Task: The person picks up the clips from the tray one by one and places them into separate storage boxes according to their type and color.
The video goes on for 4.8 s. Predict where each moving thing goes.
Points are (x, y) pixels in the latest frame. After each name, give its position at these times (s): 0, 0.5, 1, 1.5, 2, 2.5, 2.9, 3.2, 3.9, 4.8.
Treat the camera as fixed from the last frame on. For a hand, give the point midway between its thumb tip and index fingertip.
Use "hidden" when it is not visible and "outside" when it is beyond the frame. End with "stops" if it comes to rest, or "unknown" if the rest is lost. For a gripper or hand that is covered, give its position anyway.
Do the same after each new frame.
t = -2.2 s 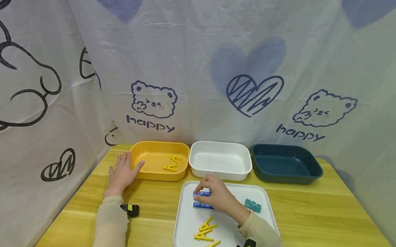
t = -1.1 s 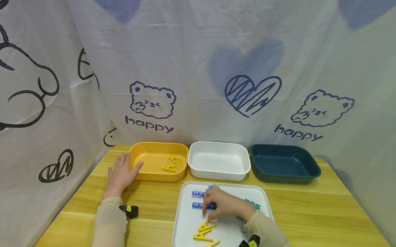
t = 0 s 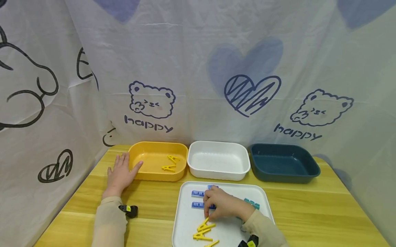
yellow clothespin: (204, 226) (202, 221) (198, 214) (190, 204) (178, 189) (170, 177) (167, 169) (167, 167) (164, 165) (166, 161)
right hand: (205, 214) (204, 210) (200, 204) (193, 194) (184, 182) (176, 172) (173, 166) (172, 164) (170, 161) (170, 155)

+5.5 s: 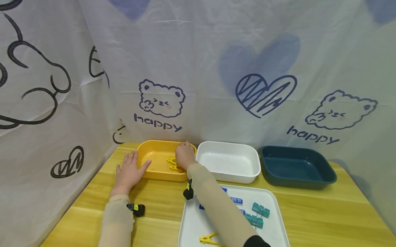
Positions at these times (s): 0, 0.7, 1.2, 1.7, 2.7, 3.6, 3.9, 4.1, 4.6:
right hand: (178, 153) (178, 154) (175, 156) (173, 156) (184, 164) (195, 182) (200, 187) (202, 190) (204, 195)

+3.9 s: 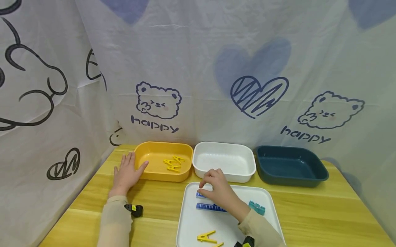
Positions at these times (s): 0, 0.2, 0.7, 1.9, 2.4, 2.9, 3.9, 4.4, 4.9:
yellow clothespin: (205, 237) (205, 237) (205, 237) (205, 237) (207, 237) (204, 234) (204, 213) (200, 203) (192, 191)
right hand: (197, 187) (199, 189) (201, 195) (207, 226) (209, 225) (207, 221) (207, 205) (204, 195) (196, 186)

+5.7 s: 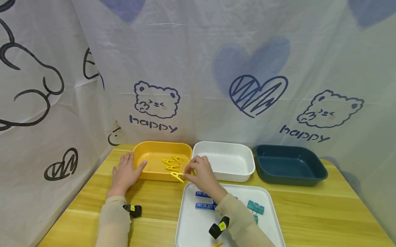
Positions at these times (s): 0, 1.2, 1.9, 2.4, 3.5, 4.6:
yellow clothespin: (178, 176) (165, 165) (162, 165) stops
right hand: (183, 173) (170, 162) (167, 161) stops

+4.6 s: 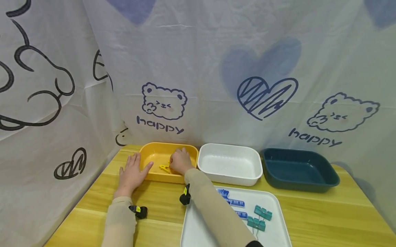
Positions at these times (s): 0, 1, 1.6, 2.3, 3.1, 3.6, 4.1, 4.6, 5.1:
right hand: (172, 164) (171, 162) (175, 163) (186, 168) (201, 183) (210, 192) (215, 201) (216, 215) (216, 232)

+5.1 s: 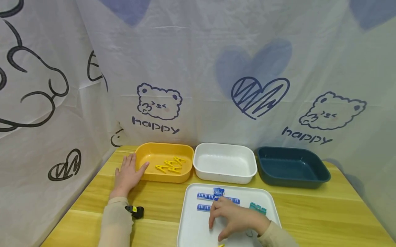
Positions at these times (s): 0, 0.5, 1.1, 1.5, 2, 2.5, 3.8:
yellow clothespin: (222, 246) (220, 245) (218, 244) (217, 244) (215, 241) (214, 233) (195, 208)
right hand: (212, 229) (213, 237) (215, 232) (214, 232) (214, 228) (214, 221) (199, 198)

